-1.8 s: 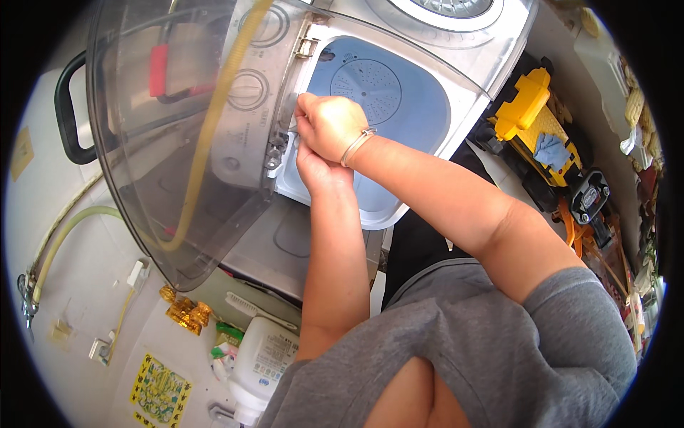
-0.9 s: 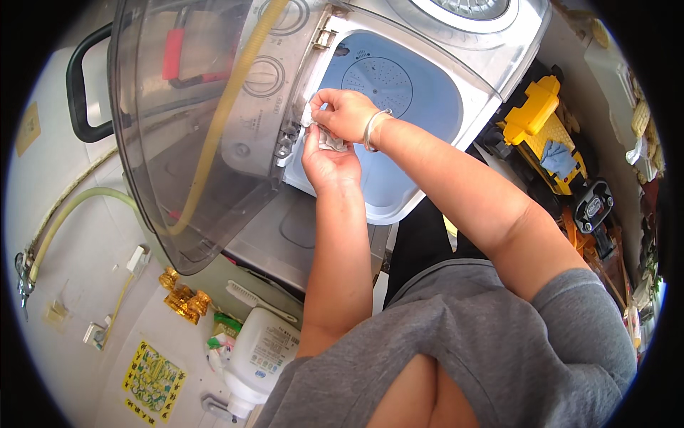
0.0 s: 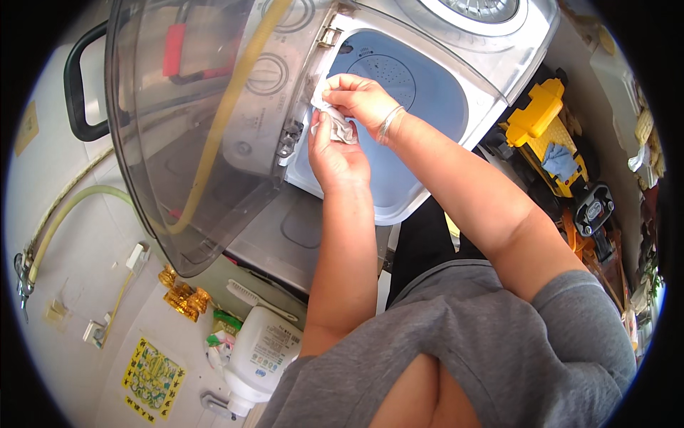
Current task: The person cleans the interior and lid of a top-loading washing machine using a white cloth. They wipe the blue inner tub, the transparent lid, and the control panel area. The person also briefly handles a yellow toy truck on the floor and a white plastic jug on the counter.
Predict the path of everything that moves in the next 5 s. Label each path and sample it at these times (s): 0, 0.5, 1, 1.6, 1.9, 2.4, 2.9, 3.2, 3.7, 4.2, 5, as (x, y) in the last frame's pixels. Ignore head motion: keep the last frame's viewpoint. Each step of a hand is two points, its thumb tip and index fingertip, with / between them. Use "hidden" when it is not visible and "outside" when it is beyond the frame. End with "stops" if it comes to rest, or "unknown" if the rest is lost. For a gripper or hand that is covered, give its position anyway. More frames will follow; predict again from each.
crumpled white cloth: (335, 120) (340, 99) (342, 96) (335, 106) (326, 131) (337, 142) (358, 124) (372, 106) (395, 117) (391, 125) (370, 121)
left hand: (319, 114)/(319, 103) (326, 97)/(326, 85) (330, 95)/(331, 82) (321, 105)/(325, 90) (312, 123)/(319, 107) (328, 136)/(329, 122) (355, 133)/(347, 112) (364, 133)/(354, 115) (378, 119)/(388, 102) (381, 122)/(378, 96) (352, 107)/(359, 101)
right hand: (322, 95)/(318, 95) (336, 66)/(332, 64) (335, 74)/(331, 74) (328, 69)/(332, 74) (320, 94)/(320, 97) (331, 120)/(332, 119) (376, 121)/(370, 120) (387, 113)/(378, 109) (439, 125)/(430, 109) (445, 154)/(418, 130) (376, 96)/(384, 96)

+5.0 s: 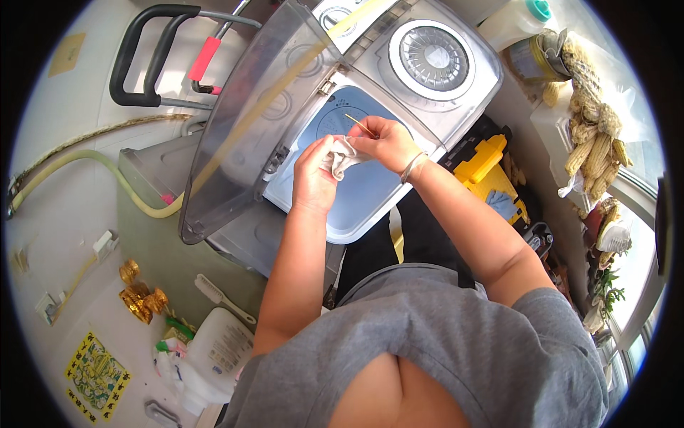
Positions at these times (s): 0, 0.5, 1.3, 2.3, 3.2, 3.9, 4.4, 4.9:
crumpled white cloth: (342, 154) (342, 126) (344, 93) (348, 73) (349, 74) (356, 87) (352, 76) (352, 85)
thin wooden toothpick: (359, 124) (365, 106) (371, 94) hidden (373, 85) (407, 120) (402, 117) (402, 111)
left hand: (331, 141)/(336, 138) (337, 119)/(329, 114) (340, 85)/(328, 86) (347, 78)/(346, 71) (361, 85)/(344, 69) (356, 85)/(353, 83) (354, 79)/(344, 74) (358, 89)/(358, 85)
right hand: (350, 136)/(355, 138) (359, 110)/(361, 119) (383, 100)/(379, 100) (350, 81)/(354, 78) (388, 98)/(384, 94) (421, 129)/(415, 124) (415, 127)/(410, 122) (415, 121)/(409, 116)

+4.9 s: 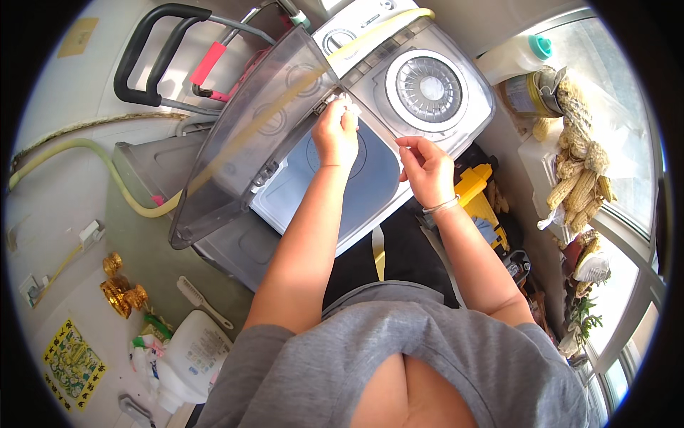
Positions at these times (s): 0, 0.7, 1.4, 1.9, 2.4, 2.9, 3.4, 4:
crumpled white cloth: (347, 107) (345, 109) (339, 115) (342, 105) (344, 102) (345, 104) (341, 104) (362, 120)
thin wooden toothpick: (392, 139) (351, 109) hidden hidden hidden hidden hidden hidden
left hand: (353, 112)/(353, 108) (348, 114)/(343, 106) (341, 115)/(341, 105) (341, 115)/(345, 108) (341, 109)/(345, 100) (342, 114)/(348, 104) (334, 109)/(343, 102) (359, 121)/(348, 99)
right hand: (403, 150)/(399, 144) (361, 125)/(359, 119) (351, 113)/(350, 108) (349, 115)/(351, 108) (347, 113)/(347, 105) (354, 122)/(353, 117) (344, 112)/(342, 109) (368, 139)/(365, 133)

